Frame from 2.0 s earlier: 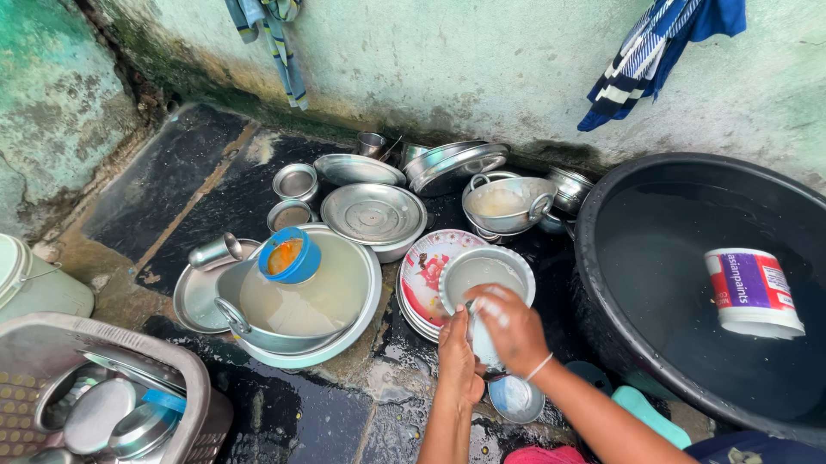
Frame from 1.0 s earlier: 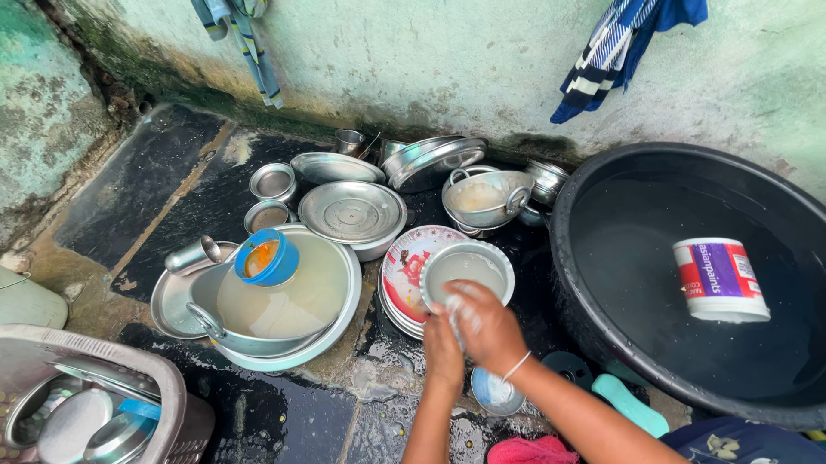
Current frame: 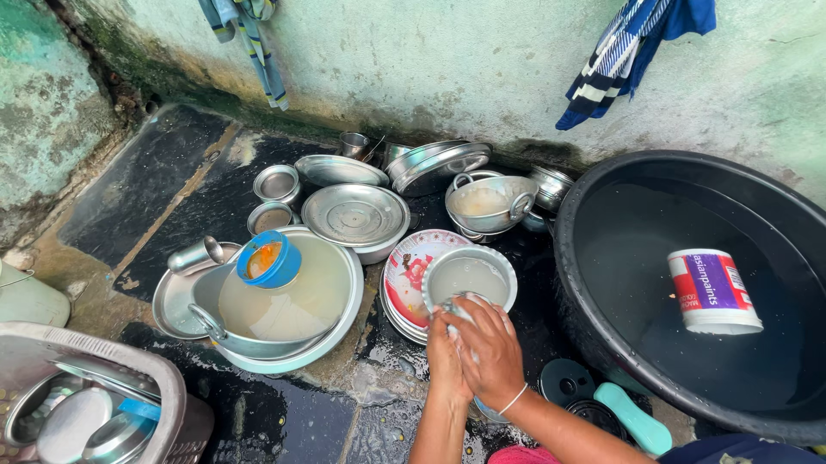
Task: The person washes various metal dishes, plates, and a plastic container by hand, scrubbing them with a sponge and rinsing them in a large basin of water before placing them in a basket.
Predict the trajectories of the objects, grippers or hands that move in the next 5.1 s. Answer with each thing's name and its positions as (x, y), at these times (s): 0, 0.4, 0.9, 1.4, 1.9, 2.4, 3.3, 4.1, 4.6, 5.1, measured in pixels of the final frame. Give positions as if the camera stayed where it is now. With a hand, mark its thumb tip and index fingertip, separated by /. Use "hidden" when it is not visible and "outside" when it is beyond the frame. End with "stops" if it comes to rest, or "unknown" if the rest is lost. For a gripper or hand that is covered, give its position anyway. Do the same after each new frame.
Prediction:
small steel bowl: (457, 317) (443, 328) (439, 322) (514, 359) (443, 315) (430, 314) (444, 315) (437, 315) (433, 313) (442, 313)
soapy white scrubber: (458, 316) (451, 327) (466, 318) (510, 297) (472, 330) (445, 312) (451, 313) (445, 339) (442, 330) (440, 344)
left hand: (436, 306)/(457, 297) (417, 309)/(440, 300) (401, 309)/(427, 292) (488, 323)/(505, 320) (420, 297)/(420, 290) (404, 320)/(425, 296) (422, 314)/(440, 302) (420, 316)/(435, 306) (424, 317)/(429, 296) (444, 327)/(430, 296)
right hand: (458, 331)/(457, 308) (463, 332)/(452, 302) (471, 317)/(466, 295) (503, 274)/(482, 287) (450, 339)/(447, 330) (466, 368)/(430, 325) (470, 371)/(444, 316) (447, 366)/(432, 342) (461, 362)/(437, 345) (450, 355)/(445, 332)

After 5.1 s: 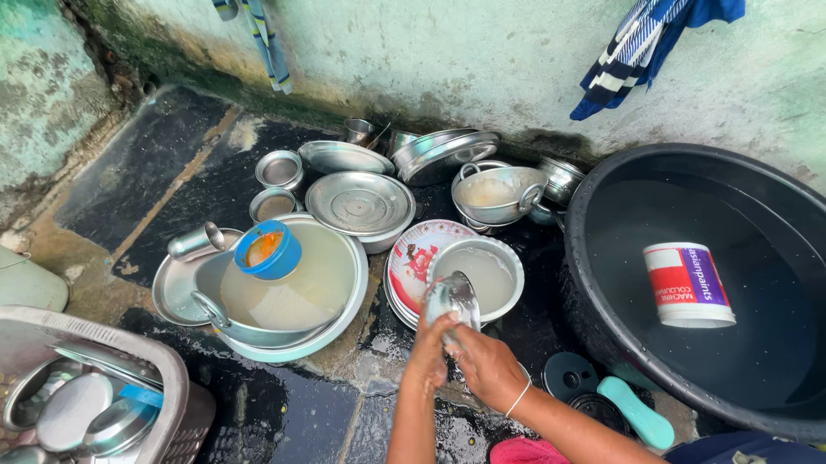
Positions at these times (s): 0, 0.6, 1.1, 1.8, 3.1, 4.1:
small steel bowl: (452, 307) (455, 321) (460, 322) (452, 315) (444, 323) (406, 329)
soapy white scrubber: (449, 338) (458, 303) (452, 309) (456, 299) (450, 335) (481, 351)
left hand: (454, 321)/(439, 289) (425, 317)/(446, 303) (428, 319)/(456, 309) (430, 316)/(448, 301) (428, 323)/(435, 304) (374, 303)/(385, 308)
right hand: (459, 349)/(454, 326) (470, 379)/(445, 306) (455, 383)/(440, 314) (469, 371)/(447, 298) (453, 379)/(450, 354) (480, 360)/(481, 349)

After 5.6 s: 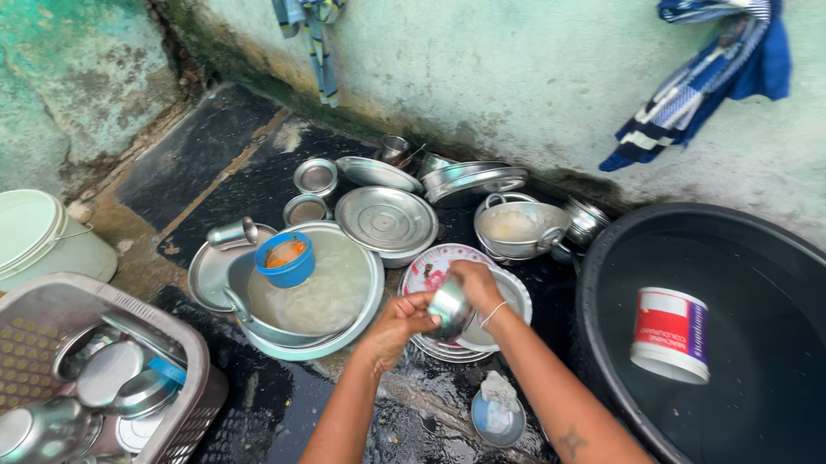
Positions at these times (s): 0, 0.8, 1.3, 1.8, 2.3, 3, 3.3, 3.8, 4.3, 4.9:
small steel bowl: (448, 309) (511, 279) (514, 259) (486, 273) (440, 278) (429, 270) (464, 297) (432, 294) (427, 309) (616, 240)
left hand: (442, 324)/(450, 302) (489, 258)/(495, 264) (525, 281)/(513, 279) (487, 258)/(477, 261) (437, 276)/(436, 272) (440, 270)/(419, 245) (435, 277)/(461, 279) (419, 290)/(439, 294) (419, 294)/(430, 292) (355, 321)/(359, 319)
right hand: (445, 266)/(437, 277) (584, 238)/(569, 237) (629, 280)/(611, 279) (505, 272)/(504, 276) (447, 311)/(444, 310) (595, 263)/(588, 262) (616, 268)/(592, 273) (436, 322)/(439, 318) (437, 330)/(434, 335) (607, 257)/(605, 248)

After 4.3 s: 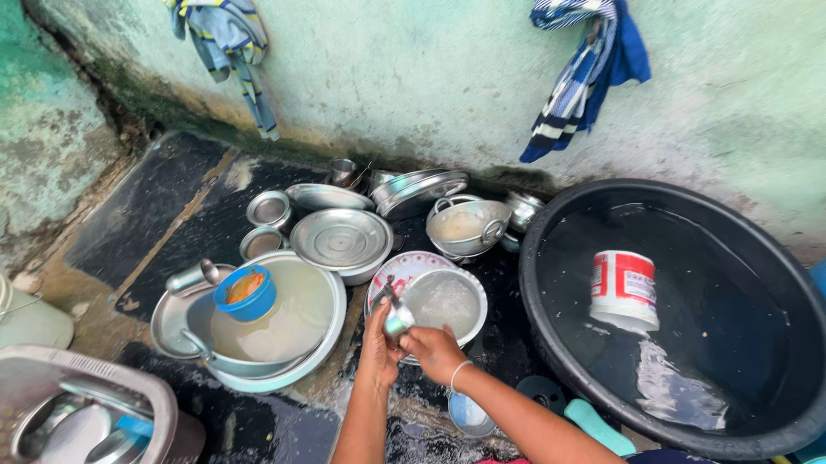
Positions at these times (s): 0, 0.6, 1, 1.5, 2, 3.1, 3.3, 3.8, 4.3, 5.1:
small steel bowl: (394, 316) (557, 224) (561, 311) (598, 356) (631, 354) (739, 339) (736, 346) (683, 325) (604, 315) (723, 326)
left hand: (382, 303)/(395, 300) (325, 339)/(331, 337) (360, 349)/(361, 349) (597, 369)/(603, 326) (623, 328)/(621, 340) (711, 377)/(712, 371) (712, 383)/(712, 380) (661, 359)/(662, 357) (577, 351)/(582, 348) (709, 359)/(715, 356)
right hand: (406, 335)/(405, 341) (550, 241)/(549, 232) (552, 341)/(550, 304) (617, 378)/(595, 356) outside (818, 329)/(816, 324) (818, 330)/(817, 324) (809, 332)/(810, 326) (821, 326)/(820, 318) (824, 328)/(820, 323)

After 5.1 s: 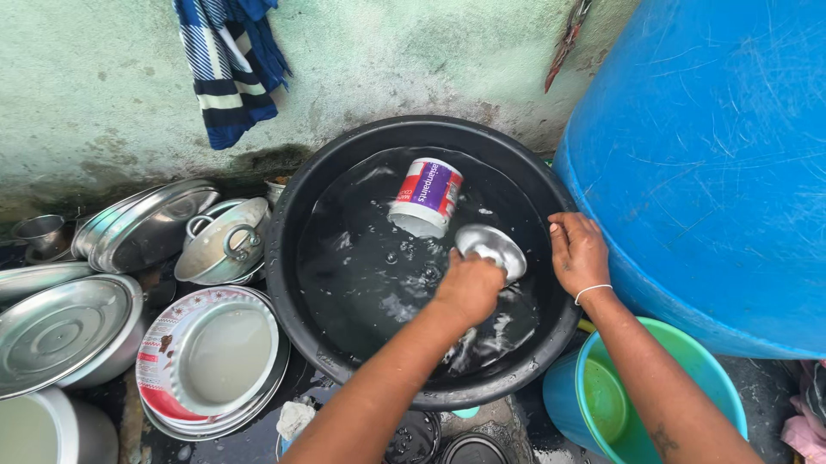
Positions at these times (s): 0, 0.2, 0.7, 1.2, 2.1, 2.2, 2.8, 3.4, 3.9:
small steel bowl: (490, 253) (493, 250) (483, 268) (450, 323) (428, 318) (429, 314) (417, 269) (482, 257) (488, 258)
left hand: (488, 291)/(494, 284) (490, 292)/(488, 284) (480, 311)/(481, 305) (442, 342)/(442, 329) (428, 329)/(412, 325) (428, 333)/(413, 326) (367, 259)/(387, 262) (483, 302)/(481, 299) (498, 303)/(494, 301)
right hand: (555, 224)/(552, 220) (554, 225)/(553, 220) (551, 226)/(551, 220) (524, 267)/(522, 247) (475, 245)/(476, 247) (449, 256)/(445, 256) (571, 207)/(570, 204) (552, 216)/(554, 216) (546, 216)/(550, 218)

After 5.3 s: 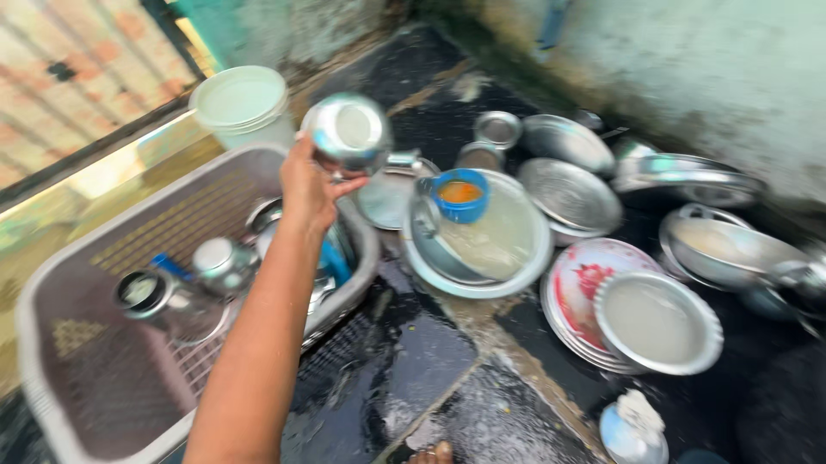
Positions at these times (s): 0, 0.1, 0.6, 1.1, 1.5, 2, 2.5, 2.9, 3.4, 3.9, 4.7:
small steel bowl: (348, 134) (291, 150) (230, 258) (240, 253) (234, 260) stops
soapy white scrubber: (639, 414) (639, 414) (639, 414) (639, 414) (639, 414) (582, 356) (585, 351) (581, 354) (580, 354) (582, 355) (587, 370)
rimmed aluminium pot: (657, 322) (657, 322) (657, 322) (657, 322) (657, 322) (657, 322) (587, 272) (568, 263) (535, 158) (545, 135) (552, 296)
left hand: (304, 139)/(324, 145) (250, 159)/(271, 157) (206, 272)/(204, 273) (227, 254)/(195, 251) (344, 170)/(320, 145) (518, 313)/(544, 287) (557, 317)/(561, 314) (564, 309)/(575, 292) (534, 190)/(536, 161) (487, 127)/(491, 122) (523, 284)/(534, 291)

